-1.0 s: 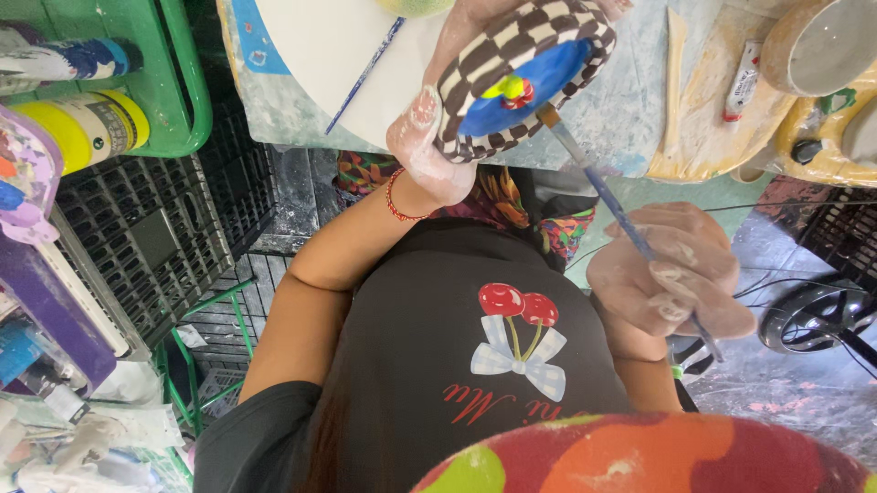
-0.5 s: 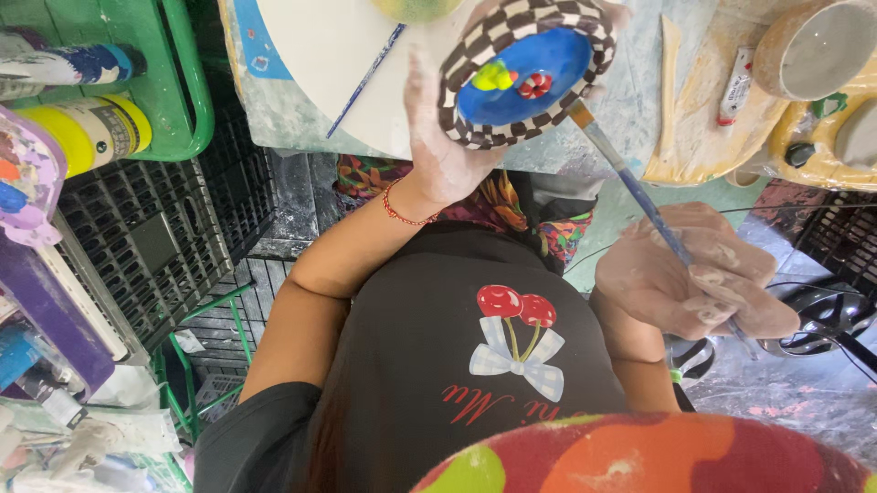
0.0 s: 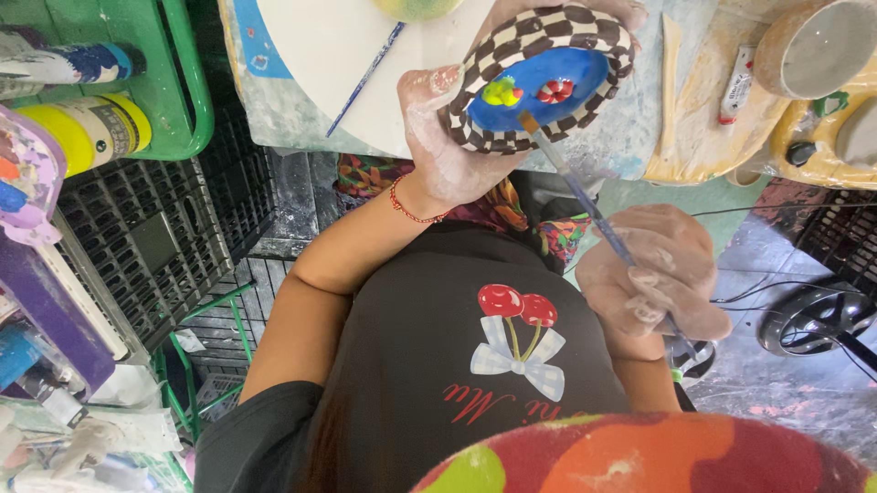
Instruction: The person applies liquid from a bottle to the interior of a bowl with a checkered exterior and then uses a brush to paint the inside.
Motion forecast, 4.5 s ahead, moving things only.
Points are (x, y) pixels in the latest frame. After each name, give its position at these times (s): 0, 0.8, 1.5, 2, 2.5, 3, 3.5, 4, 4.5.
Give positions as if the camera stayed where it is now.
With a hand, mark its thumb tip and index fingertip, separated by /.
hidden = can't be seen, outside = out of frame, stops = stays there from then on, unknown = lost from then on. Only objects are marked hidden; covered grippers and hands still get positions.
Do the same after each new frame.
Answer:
checkered bowl with blue interior: (539, 79) (526, 106) (526, 102) (523, 98) (520, 96) (519, 96) (514, 90) (515, 84) (519, 84)
blue-handled flat paintbrush: (603, 226) (628, 237) (628, 225) (624, 223) (622, 221) (623, 232) (619, 225) (630, 228) (625, 220)
left hand: (441, 72)/(571, 20) (404, 135)/(539, 64) (408, 120)/(528, 53) (401, 121)/(525, 48) (392, 118)/(521, 44) (405, 135)/(520, 48) (398, 116)/(515, 41) (402, 103)/(508, 16) (404, 102)/(515, 26)
right hand: (618, 274)/(645, 267) (618, 272)/(653, 275) (622, 251)/(661, 268) (609, 255)/(630, 246) (620, 260)/(626, 242) (607, 272)/(648, 272) (611, 281)/(662, 272) (638, 254)/(676, 268) (640, 258)/(673, 266)

